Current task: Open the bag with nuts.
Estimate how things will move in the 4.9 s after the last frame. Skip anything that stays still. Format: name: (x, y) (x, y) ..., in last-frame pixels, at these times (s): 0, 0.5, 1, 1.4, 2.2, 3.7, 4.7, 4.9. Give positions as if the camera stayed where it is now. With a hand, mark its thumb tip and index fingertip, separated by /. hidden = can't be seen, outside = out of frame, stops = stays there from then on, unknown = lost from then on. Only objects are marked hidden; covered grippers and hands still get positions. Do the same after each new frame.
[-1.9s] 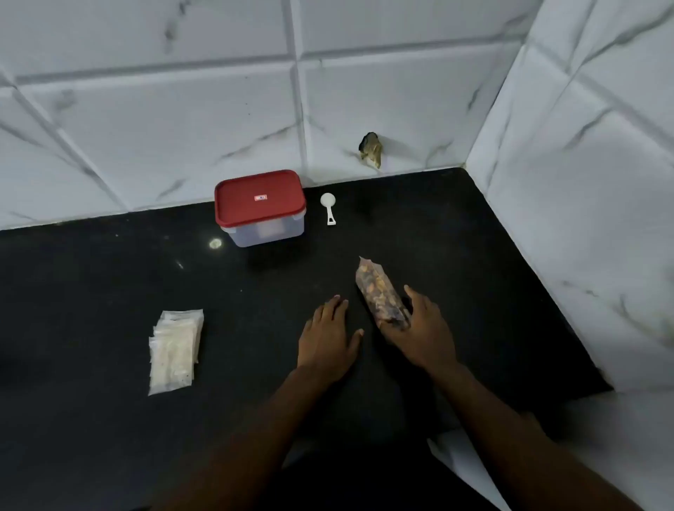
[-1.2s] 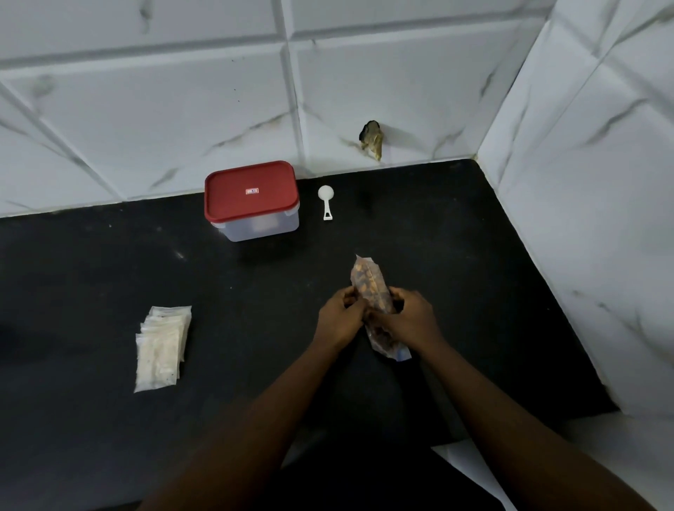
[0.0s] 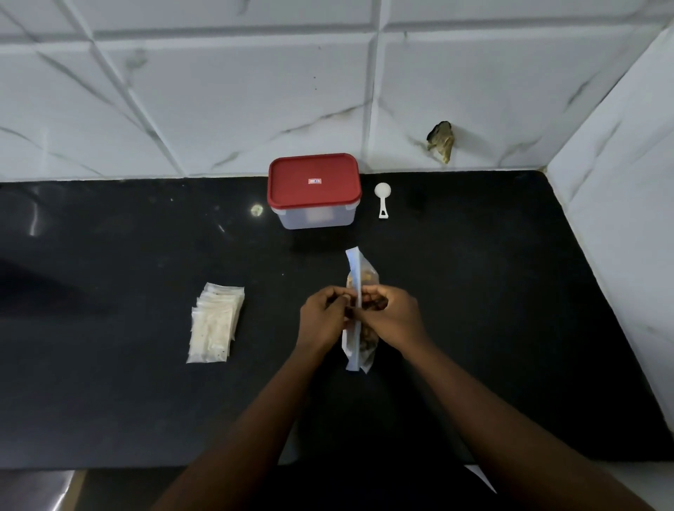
left hand: (341, 299)/(355, 299) (351, 297)/(356, 296) (351, 285)/(359, 278) (360, 283)/(363, 280) (363, 286)/(348, 257) (318, 284)/(331, 282) (322, 285)/(320, 280) (339, 297)/(335, 279)
right hand: (348, 311)/(354, 293) (359, 303)/(352, 290) (358, 297)/(361, 283) (365, 290)/(368, 269) (371, 282)/(370, 272) (409, 290)/(392, 288) (405, 279)/(403, 286) (383, 292)/(391, 278)

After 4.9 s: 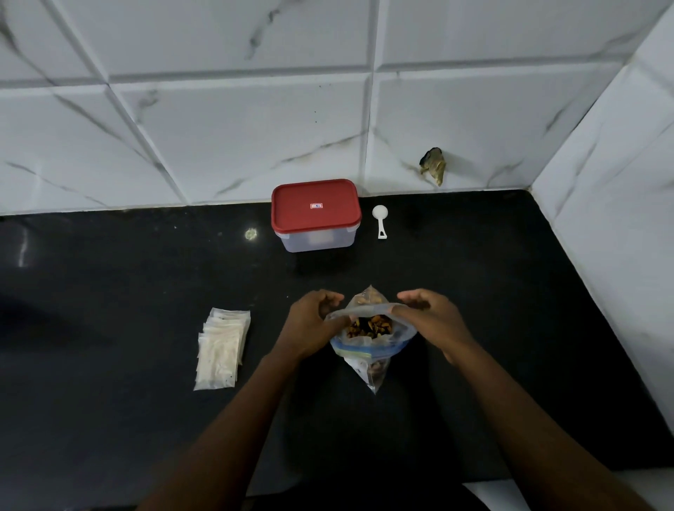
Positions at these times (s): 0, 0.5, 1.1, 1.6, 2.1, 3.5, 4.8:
left hand: (346, 316)/(342, 298) (346, 297)/(349, 307) (346, 299)/(359, 304) (337, 307)/(337, 314) (349, 332)/(350, 340) (364, 330)/(345, 301) (352, 341)/(341, 342)
right hand: (389, 309)/(396, 296) (394, 291)/(393, 292) (391, 300)/(375, 307) (398, 301)/(400, 309) (383, 325)/(389, 338) (399, 316)/(401, 317) (390, 335)/(397, 344)

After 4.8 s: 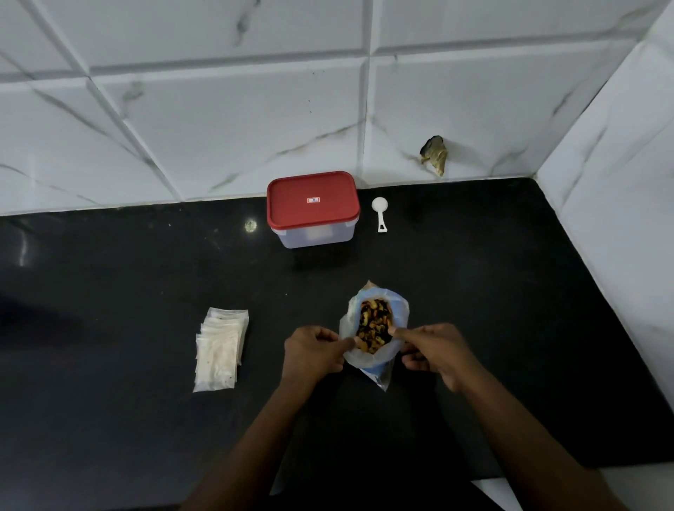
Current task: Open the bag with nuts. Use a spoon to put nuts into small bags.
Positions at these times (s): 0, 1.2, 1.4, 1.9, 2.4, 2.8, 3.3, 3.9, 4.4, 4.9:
large zip bag of nuts with blue seal: (375, 332) (375, 331) (376, 332) (377, 332) (377, 332) (387, 328) (452, 317) (477, 309) stops
left hand: (352, 340)/(341, 341) (334, 342)/(342, 337) (350, 320)/(335, 302) (351, 294)/(359, 306) (326, 309)/(354, 315) (320, 313)/(362, 316) (387, 292)/(425, 301) (427, 284)/(449, 291) (428, 294)/(421, 283) (382, 296)/(369, 278)
right hand: (391, 334)/(399, 342) (416, 336)/(409, 338) (412, 318)/(410, 314) (402, 298)/(393, 303) (421, 303)/(401, 309) (438, 300)/(404, 309) (509, 293)/(471, 301) (525, 284)/(491, 290) (492, 275)/(489, 258) (406, 285)/(402, 266)

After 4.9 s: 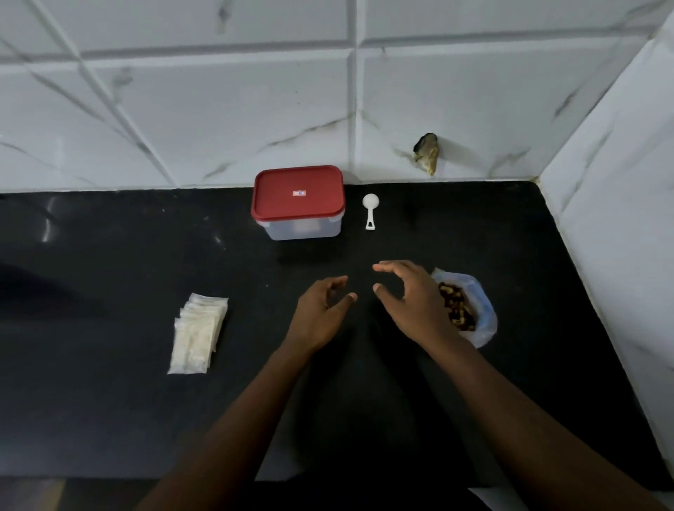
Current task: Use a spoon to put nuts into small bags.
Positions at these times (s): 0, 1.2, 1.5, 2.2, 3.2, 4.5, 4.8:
small clear plastic bag: hidden (196, 321) (196, 324) (194, 323) (261, 312) (343, 320) (348, 317)
left hand: (352, 294)/(344, 275) (218, 338)/(190, 319) (215, 344)/(172, 326) (204, 342)/(176, 324) (282, 334)/(256, 284) (357, 336)/(356, 299) (364, 331)/(358, 298)
right hand: (377, 285)/(375, 265) (251, 322)/(249, 309) (240, 324)/(238, 312) (228, 327)/(225, 316) (266, 306)/(270, 308) (349, 316)/(347, 314) (348, 321)/(346, 316)

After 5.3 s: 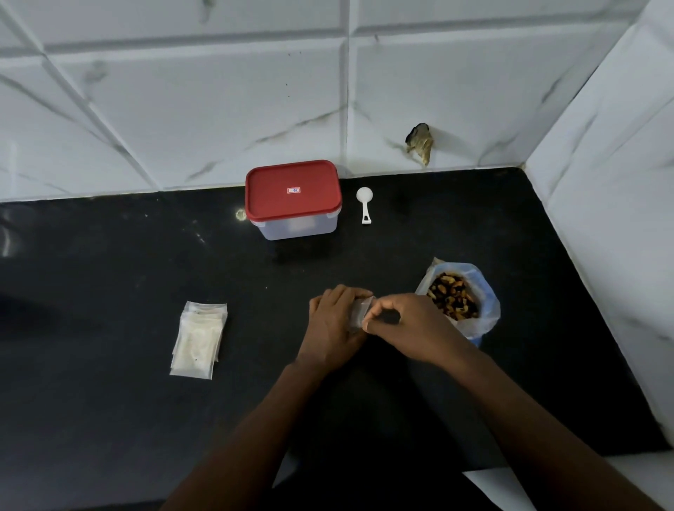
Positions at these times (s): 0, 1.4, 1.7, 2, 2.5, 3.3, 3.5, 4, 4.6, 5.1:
small clear plastic bag: (360, 313) (350, 274) (349, 268) (350, 267) (367, 279) (425, 313) (426, 317) stops
white plastic measuring spoon: (364, 203) (365, 201) (365, 202) (365, 205) (409, 233) (479, 292) (480, 291) (474, 293) (461, 296) (452, 297)
left hand: (374, 323)/(368, 297) (367, 279)/(357, 264) (365, 272)/(354, 258) (366, 273)/(356, 257) (385, 286)/(372, 269) (450, 326)/(427, 291) (451, 331)/(424, 291) (458, 331)/(431, 294) (454, 329)/(432, 298) (452, 331)/(436, 298)
right hand: (365, 322)/(363, 322) (361, 219)/(371, 215) (358, 218)/(370, 218) (364, 216)/(370, 219) (432, 236)/(425, 243) (496, 295)/(497, 292) (494, 297)/(496, 293) (481, 295)/(481, 295) (478, 292)/(476, 290) (472, 292)/(471, 292)

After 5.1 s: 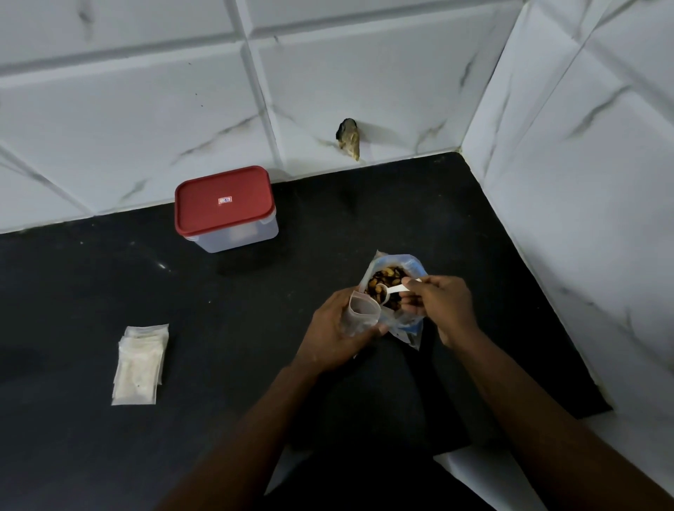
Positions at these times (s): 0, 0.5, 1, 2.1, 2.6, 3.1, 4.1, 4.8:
small clear plastic bag: (361, 313) (355, 310) (358, 297) (354, 294) (347, 298) (344, 305) (347, 307) (349, 308)
white plastic measuring spoon: (394, 289) (397, 284) (389, 274) (374, 291) (409, 277) (398, 285) (393, 293) (395, 289)
left hand: (384, 323)/(369, 292) (378, 320)/(358, 278) (376, 310)/(363, 284) (372, 306)/(364, 288) (361, 311)/(356, 290) (358, 320)/(353, 293) (360, 323)/(357, 293) (364, 325)/(359, 293)
right hand: (407, 282)/(407, 281) (418, 280)/(414, 280) (415, 268)/(406, 270) (385, 301)/(383, 285) (421, 278)/(421, 275) (405, 282)/(406, 279) (401, 288)/(402, 286) (409, 285)/(407, 282)

